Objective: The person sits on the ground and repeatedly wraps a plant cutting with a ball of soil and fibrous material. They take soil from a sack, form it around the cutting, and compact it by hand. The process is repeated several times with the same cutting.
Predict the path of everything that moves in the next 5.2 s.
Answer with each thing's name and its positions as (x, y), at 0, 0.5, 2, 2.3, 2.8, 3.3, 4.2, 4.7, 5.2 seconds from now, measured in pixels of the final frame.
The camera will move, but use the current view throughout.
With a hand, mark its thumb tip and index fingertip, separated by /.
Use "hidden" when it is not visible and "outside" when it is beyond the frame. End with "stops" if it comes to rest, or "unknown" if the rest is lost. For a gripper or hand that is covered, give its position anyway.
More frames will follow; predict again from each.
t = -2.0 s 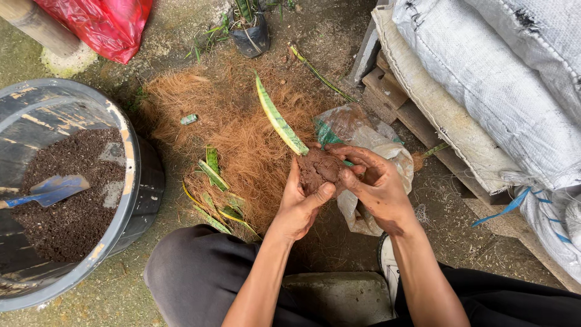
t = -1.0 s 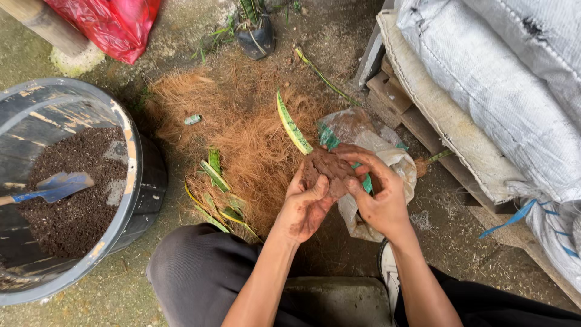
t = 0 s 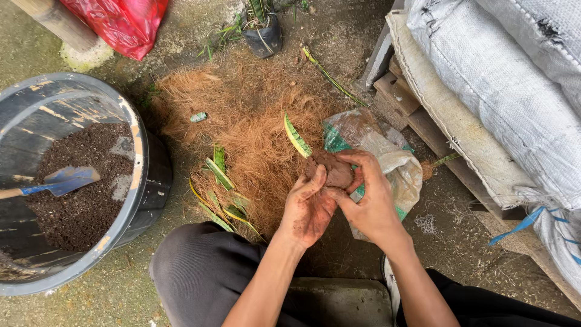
snake plant cutting with soil ball: (327, 168) (327, 171) (338, 187) (329, 177) (330, 175) (331, 177) (327, 174) stops
left hand: (320, 164)/(334, 154) (296, 175)/(307, 150) (331, 181)/(332, 157) (327, 181)/(325, 156) (343, 193)/(327, 148) (337, 189)/(326, 149) (327, 180)/(319, 154) (324, 179)/(328, 152) (318, 176)/(320, 153)
right hand: (331, 193)/(345, 159) (330, 205)/(348, 141) (349, 174)/(343, 164) (332, 196)/(330, 159) (343, 184)/(332, 160) (340, 183)/(333, 161) (319, 208)/(328, 156) (342, 184)/(338, 161) (338, 197)/(340, 164)

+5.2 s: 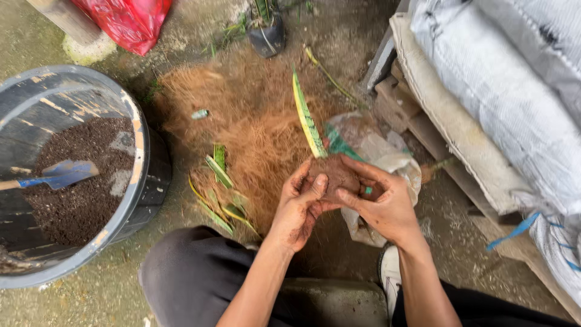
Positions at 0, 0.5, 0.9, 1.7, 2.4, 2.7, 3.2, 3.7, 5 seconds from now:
snake plant cutting with soil ball: (332, 174) (325, 176) (323, 185) (319, 173) (310, 195) (324, 201) (334, 195) (324, 197) (343, 184)
left hand: (323, 175)/(326, 152) (312, 184)/(315, 155) (297, 185)/(303, 150) (276, 169)/(303, 148) (289, 163)/(328, 161) (308, 180)/(330, 146) (288, 183)/(322, 152) (314, 183)/(320, 153) (290, 188)/(296, 155)
right hand: (342, 197)/(346, 164) (339, 183)/(338, 151) (337, 192)/(326, 159) (320, 193)/(329, 155) (364, 184)/(364, 156) (345, 192)/(349, 148) (357, 175)/(338, 169) (340, 201)/(330, 160) (340, 173)/(335, 168)

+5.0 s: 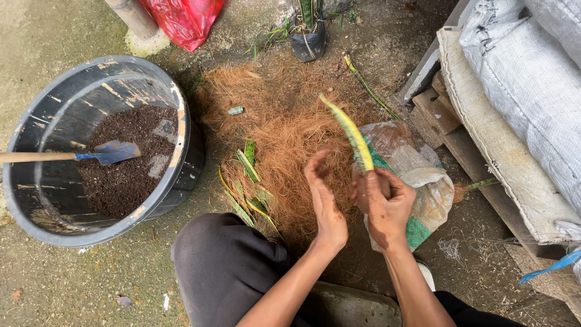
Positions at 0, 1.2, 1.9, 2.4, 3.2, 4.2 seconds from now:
snake plant cutting with soil ball: (370, 186) (365, 191) (377, 180) (371, 181) (352, 170) (366, 194)
left hand: (319, 182)/(328, 152) (333, 190)/(327, 142) (317, 167)/(321, 152) (317, 165)/(325, 155) (329, 170)/(330, 146) (360, 188)/(371, 158)
right hand: (369, 175)/(363, 170) (386, 169)/(355, 166) (395, 154)/(372, 169) (373, 162)/(363, 169) (367, 164)/(349, 151) (414, 190)/(395, 150)

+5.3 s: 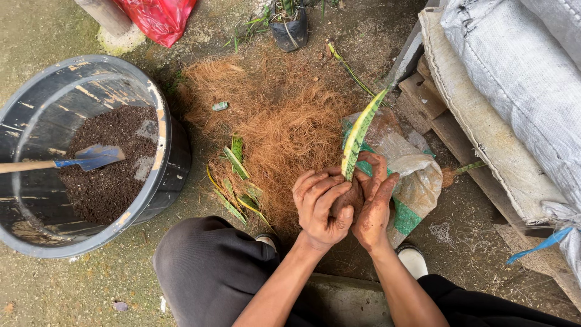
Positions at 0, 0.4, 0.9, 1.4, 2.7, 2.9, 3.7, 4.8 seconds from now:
snake plant cutting with soil ball: (348, 195) (338, 199) (341, 202) (341, 199) (363, 187) (356, 177) (359, 174) (354, 179)
left hand: (354, 205)/(345, 186) (330, 213)/(324, 184) (329, 212)/(333, 187) (331, 209)/(324, 192) (348, 177)/(343, 145) (367, 174)/(350, 142) (331, 175)/(326, 123) (331, 186)/(359, 153)
right hand: (400, 176)/(361, 155) (394, 183)/(347, 171) (390, 185)/(354, 182) (390, 180)/(360, 180) (412, 158)/(376, 155) (401, 170)/(367, 163) (347, 176)/(357, 150) (419, 166)/(407, 174)

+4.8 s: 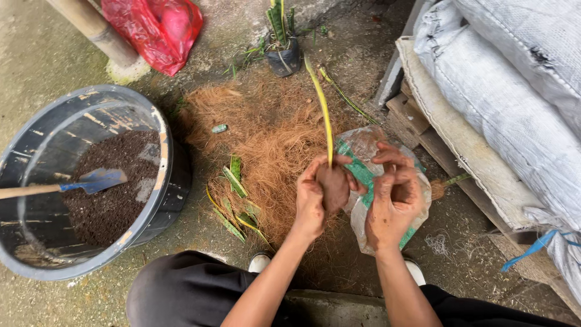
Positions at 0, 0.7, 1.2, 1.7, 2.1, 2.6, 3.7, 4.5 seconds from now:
snake plant cutting with soil ball: (332, 184) (360, 199) (337, 200) (350, 195) (329, 187) (333, 185) (320, 184) (332, 190)
left hand: (310, 190)/(338, 161) (301, 188)/(293, 146) (286, 183)/(302, 127) (279, 174)/(313, 132) (298, 156)/(347, 144) (307, 196)/(340, 140) (309, 156)/(329, 140) (327, 154)/(333, 165)
right hand: (387, 172)/(380, 180) (384, 175)/(353, 188) (382, 204)/(335, 152) (409, 179)/(348, 150) (394, 209)/(383, 140) (352, 203)/(356, 144) (370, 165)/(374, 161) (429, 252)/(443, 202)

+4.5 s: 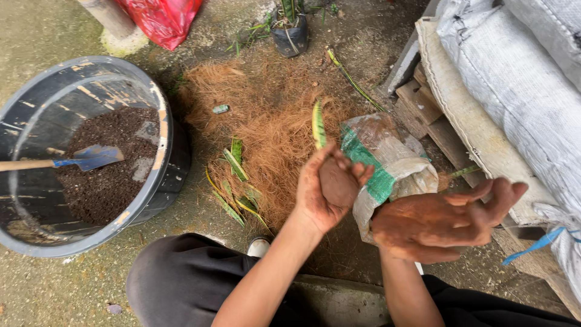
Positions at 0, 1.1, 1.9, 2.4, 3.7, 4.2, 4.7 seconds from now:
snake plant cutting with soil ball: (336, 180) (341, 185) (347, 192) (348, 197) (345, 191) (354, 193) (341, 184)
left hand: (331, 142)/(337, 154) (351, 159)/(375, 159) (359, 157)/(392, 160) (352, 152)/(390, 161) (335, 147)/(382, 158) (349, 150)/(372, 153) (333, 144)/(374, 152)
right hand: (441, 248)/(458, 195) (479, 222)/(487, 159) (502, 250)/(524, 188) (492, 251)/(514, 189) (505, 249)/(539, 186) (439, 234)/(445, 188) (392, 190)/(400, 139)

